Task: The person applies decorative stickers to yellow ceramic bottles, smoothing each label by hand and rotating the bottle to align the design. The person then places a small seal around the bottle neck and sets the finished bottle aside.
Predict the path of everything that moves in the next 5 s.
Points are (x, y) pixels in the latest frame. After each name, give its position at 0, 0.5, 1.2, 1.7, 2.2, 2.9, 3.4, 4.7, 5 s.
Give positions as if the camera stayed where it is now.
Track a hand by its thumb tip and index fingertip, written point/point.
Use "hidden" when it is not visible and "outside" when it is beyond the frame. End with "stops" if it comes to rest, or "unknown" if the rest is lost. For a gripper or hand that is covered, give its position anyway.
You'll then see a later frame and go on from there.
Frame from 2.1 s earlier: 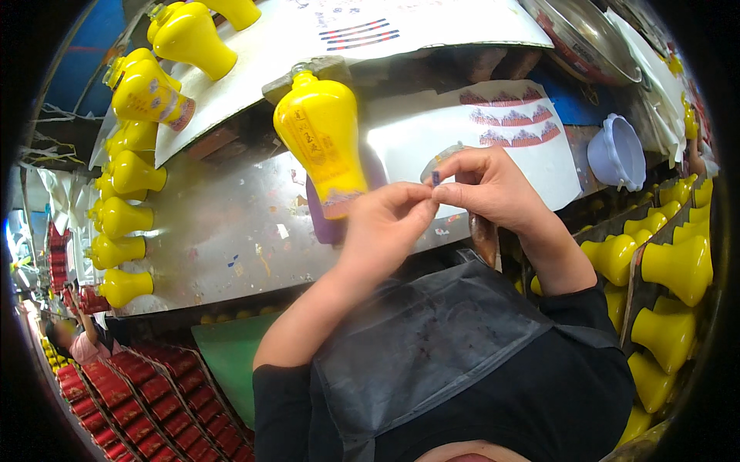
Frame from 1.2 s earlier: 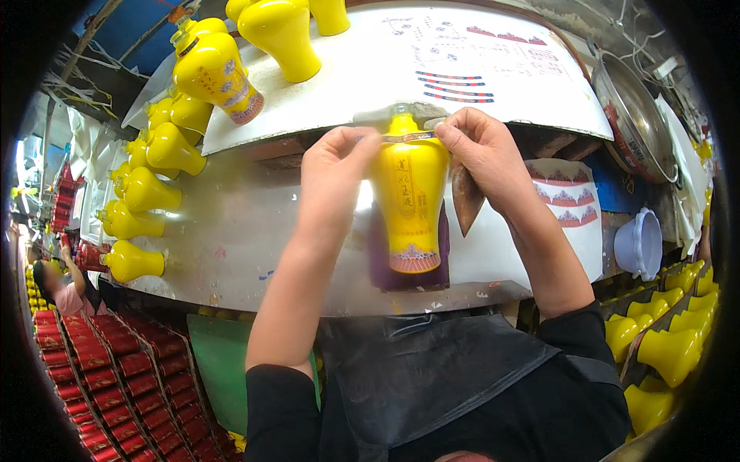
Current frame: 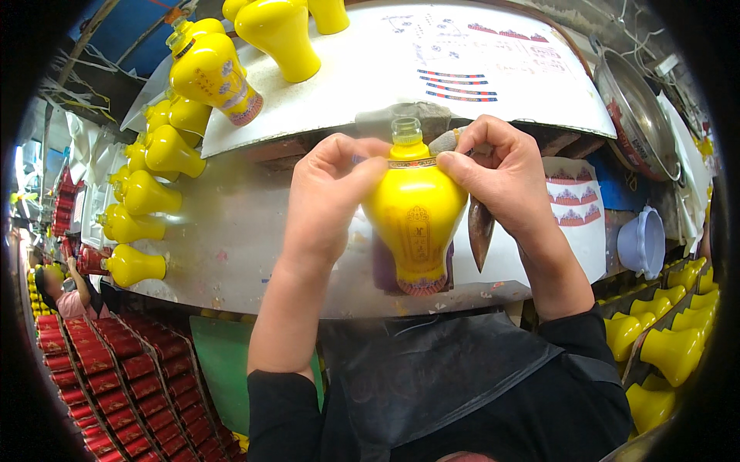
yellow ceramic bottle with printed label: (415, 211) (418, 213) (424, 224) (423, 225) (421, 228) (421, 230) (423, 230) (425, 245) (427, 246)
thin red and blue decal strip: (412, 163) (416, 167) (424, 189) (420, 191) (416, 192) (418, 195) (420, 196) (427, 225) (429, 229)
brown pointed scraper: (480, 229) (482, 232) (503, 241) (495, 243) (491, 248) (483, 247) (499, 252) (493, 279) (491, 282)
left hand: (381, 162)/(371, 163) (386, 165)/(374, 166) (391, 182)/(388, 181) (389, 183)/(388, 180) (390, 182)/(385, 179) (391, 185)/(377, 184) (393, 185)/(387, 181) (407, 190)/(412, 187) (411, 178)/(416, 174)
right hand: (440, 160)/(456, 160) (441, 159)/(458, 159) (450, 154)/(434, 133) (435, 176)/(430, 156) (433, 189)/(430, 146) (425, 176)/(425, 143) (438, 190)/(428, 153) (447, 233)/(440, 179) (451, 240)/(441, 181)

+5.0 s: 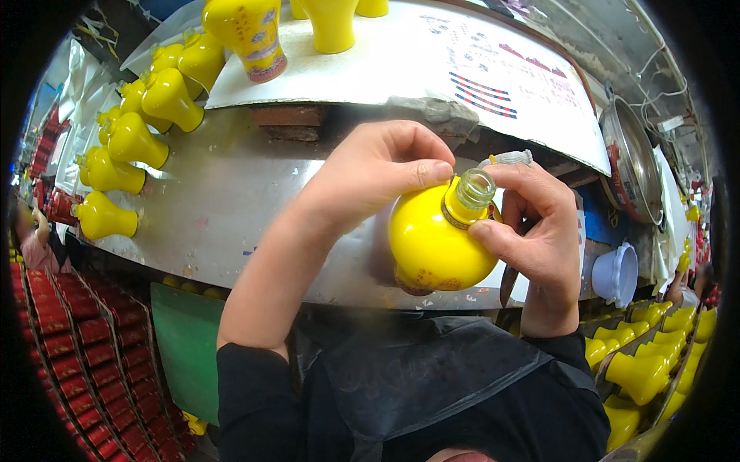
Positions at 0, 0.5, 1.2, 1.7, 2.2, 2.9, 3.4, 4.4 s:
yellow ceramic bottle with printed label: (444, 237) (447, 239) (445, 228) (450, 238) (456, 248) (450, 230) (453, 235) (443, 218)
thin red and blue decal strip: (453, 219) (456, 219) (458, 208) (468, 208) (470, 223) (459, 216) (467, 213) (439, 196)
brown pointed scraper: (509, 277) (509, 278) (507, 278) (505, 282) (507, 289) (499, 288) (505, 285) (509, 251)
left hand: (443, 168)/(446, 166) (432, 209)/(444, 189) (456, 186)/(455, 162) (447, 196)/(447, 163) (451, 223)/(451, 202) (434, 220)/(447, 176) (449, 219)/(453, 193) (421, 201)/(434, 145)
right hand: (479, 233)/(473, 177) (475, 225)/(472, 177) (471, 228)/(470, 173) (480, 211)/(477, 198) (484, 219)/(486, 214) (472, 218)/(479, 209) (483, 204)/(482, 196) (449, 188)/(438, 154)

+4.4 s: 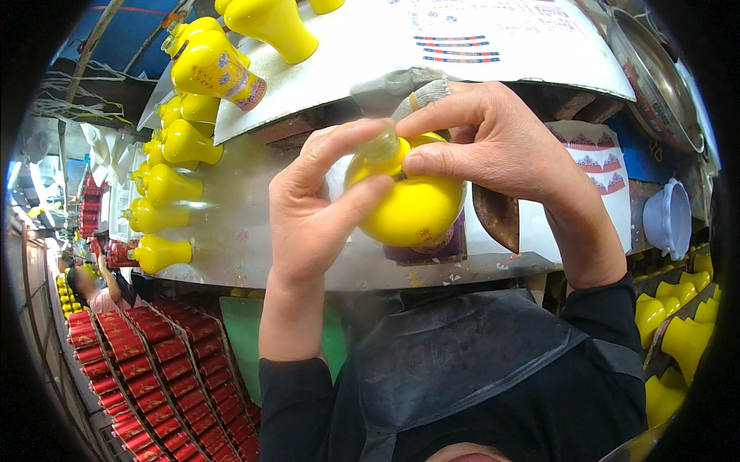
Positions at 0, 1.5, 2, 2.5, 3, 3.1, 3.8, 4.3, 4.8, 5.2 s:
thin red and blue decal strip: (399, 176) (401, 164) (404, 154) (393, 150) (394, 143) (393, 144) (392, 155) (392, 163) (400, 174) (408, 184)
brown pointed scraper: (496, 217) (487, 217) (488, 215) (485, 209) (478, 210) (477, 211) (482, 216) (493, 202) (480, 274) (497, 284)
left hand: (384, 184)/(376, 127) (390, 169)/(374, 123) (393, 159)/(368, 126) (376, 159)/(363, 113) (383, 151)/(361, 119) (382, 148)/(356, 120) (373, 157)/(364, 118) (367, 154)/(372, 126) (387, 157)/(371, 151) (396, 172)/(382, 158)
right hand: (404, 165)/(391, 132) (408, 150)/(400, 127) (410, 135)/(391, 133) (409, 130)/(392, 128) (403, 131)/(386, 128) (403, 131)/(386, 129) (404, 151)/(412, 124) (411, 141)/(413, 132) (447, 206)/(428, 178) (462, 189)/(439, 164)

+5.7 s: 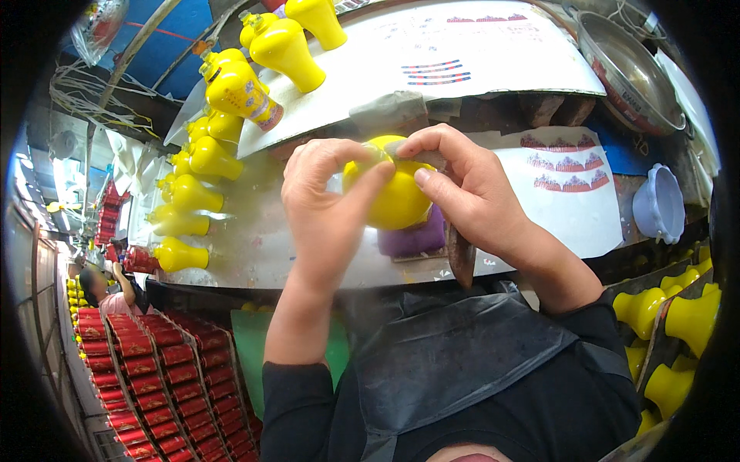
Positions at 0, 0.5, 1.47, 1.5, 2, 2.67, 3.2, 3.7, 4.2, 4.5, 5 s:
yellow ceramic bottle with printed label: (393, 187) (387, 178) (378, 192) (378, 192) (390, 213) (378, 208) (435, 226) (259, 332) (240, 348) (247, 349) hidden
brown pointed scraper: (460, 254) hidden hidden hidden (474, 252) (435, 277) (481, 243) (441, 247) (437, 240) (432, 246) (399, 255)
left hand: (377, 169)/(367, 157) (375, 163)/(361, 154) (369, 173)/(354, 163) (370, 173)/(356, 164) (382, 193)/(372, 180) (367, 175)/(348, 178) (382, 247)/(377, 230) (230, 326)/(232, 326) (231, 350)/(230, 354) (241, 352)/(240, 358) (169, 275)/(167, 273)
right hand: (426, 171)/(407, 152) (413, 216)/(395, 197) (413, 215)/(396, 199) (410, 223)/(394, 208) (418, 172)/(401, 160) (413, 216)/(389, 198) (383, 204)/(361, 176) (351, 186)/(349, 199) (382, 198)/(388, 218) (384, 211)/(391, 224) (355, 229)/(363, 239)

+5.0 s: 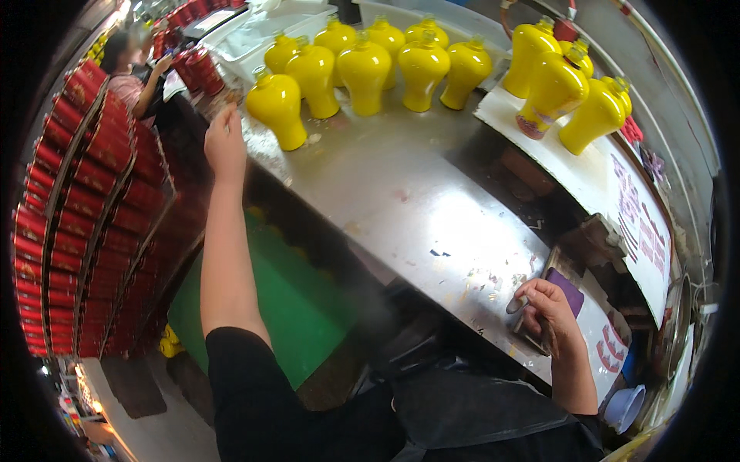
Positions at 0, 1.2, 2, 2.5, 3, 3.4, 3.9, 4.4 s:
yellow ceramic bottle: (277, 110) (571, 273) (573, 274) (559, 261) (564, 261) (570, 262) (573, 262) (579, 266)
red and purple wave-pattern decal: (606, 358) (606, 358) (606, 358) (606, 358) (606, 358) (607, 358) (595, 374) (590, 378)
brown pointed scraper: (548, 337) (559, 349) (560, 356) (617, 401) (609, 413) (565, 383) hidden hidden
left hand: (234, 114)/(231, 109) (600, 245)/(596, 222) (571, 293)/(561, 236) (564, 289)/(558, 237) (564, 297)/(562, 246) stops
right hand: (529, 289)/(520, 298) (572, 300)/(583, 272) (576, 310)/(586, 285) (644, 385)/(641, 387) (631, 397)/(631, 400) (587, 358)/(590, 347) (562, 396)/(573, 382) (556, 398)/(567, 388)

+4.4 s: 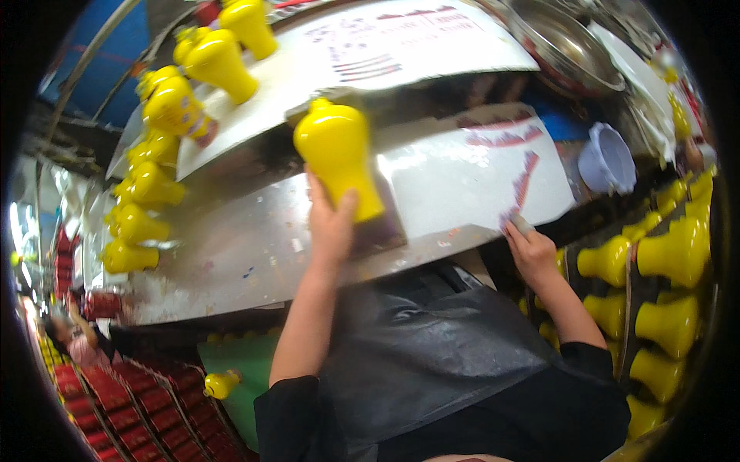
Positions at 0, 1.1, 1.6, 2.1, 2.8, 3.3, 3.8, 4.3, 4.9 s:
red and purple wave-pattern decal: (521, 188) (379, 178) (364, 209) (351, 218) (367, 212) stops
brown pointed scraper: hidden (443, 274) (454, 235) (452, 226) (432, 227) (422, 170) (406, 135) (410, 141) (435, 230)
left hand: (349, 188)/(310, 162) (373, 188)/(365, 171) (339, 204)/(328, 196) (322, 223)/(314, 220) (327, 204)/(312, 177) (345, 197)/(317, 170) (342, 196)/(320, 165) (344, 196)/(327, 169) (344, 203)/(331, 172)
right hand: (510, 238)/(507, 222) (414, 220)/(387, 176) (391, 214)/(388, 207) (390, 205)/(388, 197) (387, 177)/(384, 142) (384, 122)/(373, 110) (359, 104)/(326, 94) (369, 109)/(338, 94) (381, 195)/(380, 157)

